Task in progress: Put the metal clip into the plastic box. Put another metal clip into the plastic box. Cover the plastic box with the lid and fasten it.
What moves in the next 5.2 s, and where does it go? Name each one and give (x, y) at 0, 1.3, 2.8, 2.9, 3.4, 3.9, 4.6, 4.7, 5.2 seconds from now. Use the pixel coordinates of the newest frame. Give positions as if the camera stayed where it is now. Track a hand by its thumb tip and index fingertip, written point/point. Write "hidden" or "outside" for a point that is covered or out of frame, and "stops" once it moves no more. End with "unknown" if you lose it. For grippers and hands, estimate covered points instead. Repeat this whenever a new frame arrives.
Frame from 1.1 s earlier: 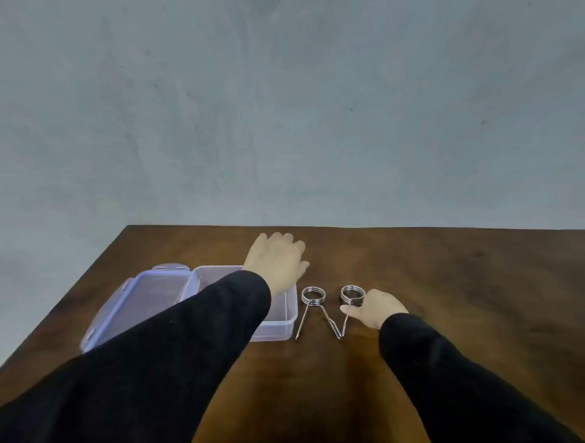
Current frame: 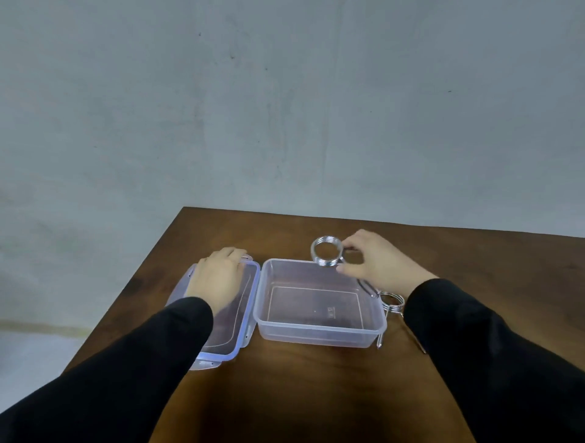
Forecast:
metal spring clip: (346, 261) (293, 307) stops
metal spring clip: (395, 314) (395, 314) (406, 299) (404, 271) (298, 297) (290, 302) stops
left hand: (238, 263)/(243, 253) (244, 291)/(245, 274) (243, 290)/(246, 278) (244, 290)/(246, 278) (242, 288)/(245, 277) (243, 288)/(245, 277) (243, 289)/(244, 277) (241, 287)/(242, 277) (224, 370)/(221, 360)
right hand: (336, 266)/(338, 253) (285, 317)/(287, 297) (402, 302)/(409, 303) (396, 273)/(404, 273) (293, 305)/(294, 293) (287, 310)/(288, 297) (296, 282)/(298, 271) (312, 272)/(313, 269) (347, 288)/(344, 285)

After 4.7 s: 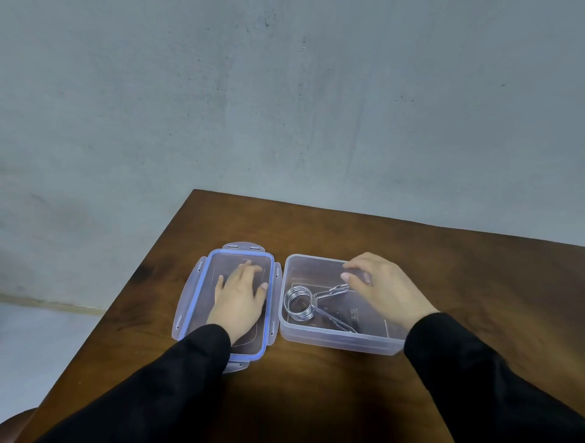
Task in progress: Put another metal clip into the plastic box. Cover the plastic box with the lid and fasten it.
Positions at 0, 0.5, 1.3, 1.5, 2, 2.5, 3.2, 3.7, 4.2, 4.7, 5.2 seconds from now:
clear plastic lid with blue rim: (229, 304) (230, 303) (238, 232) (311, 222) (348, 280) (345, 292) (347, 298) stops
left hand: (262, 282)/(262, 271) (246, 373)/(241, 361) (173, 237)/(184, 227) (220, 186)/(221, 178) (278, 244)/(269, 268) (282, 257)/(273, 279) (284, 263)/(277, 286) (282, 265)/(277, 287) (295, 289)/(281, 265) (297, 285)/(276, 260) (334, 345)/(334, 297)
right hand: (345, 273)/(342, 269) (379, 292)/(374, 288) (375, 289)/(376, 273) (394, 254)/(385, 232) (422, 278)/(423, 309) (412, 290)/(416, 318) (416, 296)/(419, 321) (415, 298)/(415, 301) (406, 306)/(400, 293) (405, 306)/(413, 286) (353, 275)/(353, 256)

